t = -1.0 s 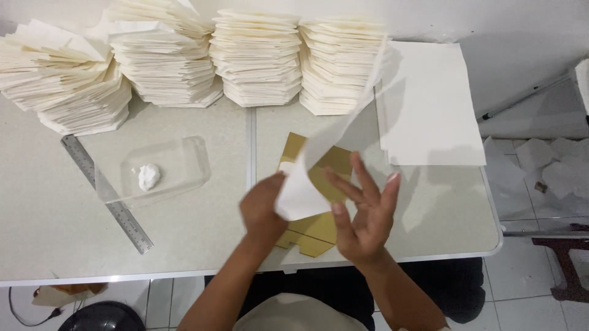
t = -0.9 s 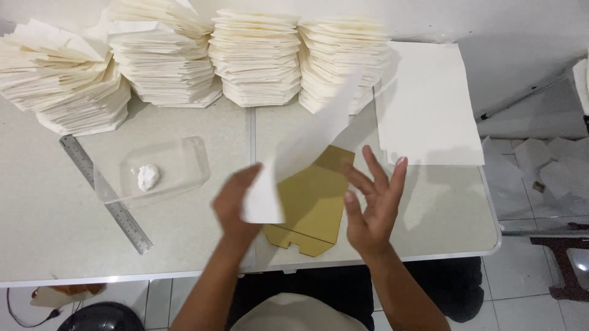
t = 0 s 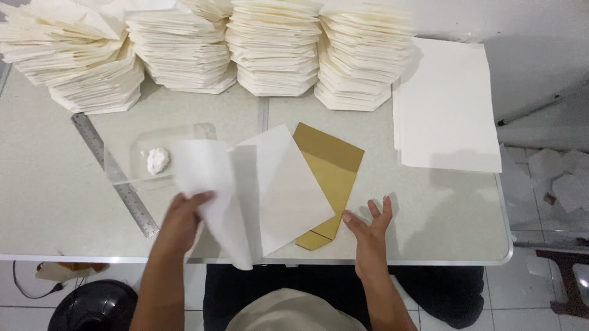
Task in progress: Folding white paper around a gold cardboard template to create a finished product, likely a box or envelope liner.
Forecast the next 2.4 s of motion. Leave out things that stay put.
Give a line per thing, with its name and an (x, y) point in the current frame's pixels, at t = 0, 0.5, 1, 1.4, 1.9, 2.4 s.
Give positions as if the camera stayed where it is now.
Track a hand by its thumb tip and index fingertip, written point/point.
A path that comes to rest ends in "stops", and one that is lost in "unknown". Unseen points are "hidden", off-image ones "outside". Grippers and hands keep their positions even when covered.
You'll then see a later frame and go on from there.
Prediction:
white paper sheet: (250, 193) (251, 193) (266, 191) (273, 192) (282, 192) (317, 187)
gold cardboard template: (329, 184) (329, 184) (329, 184) (329, 184) (335, 179) (363, 167)
left hand: (211, 193)/(203, 191) (217, 195)/(226, 176) (234, 188)/(243, 166) (246, 193)/(250, 179) (245, 186)/(252, 177) (277, 181)/(284, 168)
right hand: (348, 214)/(386, 197) (348, 204)/(386, 190) (348, 204)/(384, 190) (346, 211)/(382, 191) (337, 223)/(408, 193) (383, 209)/(435, 192)

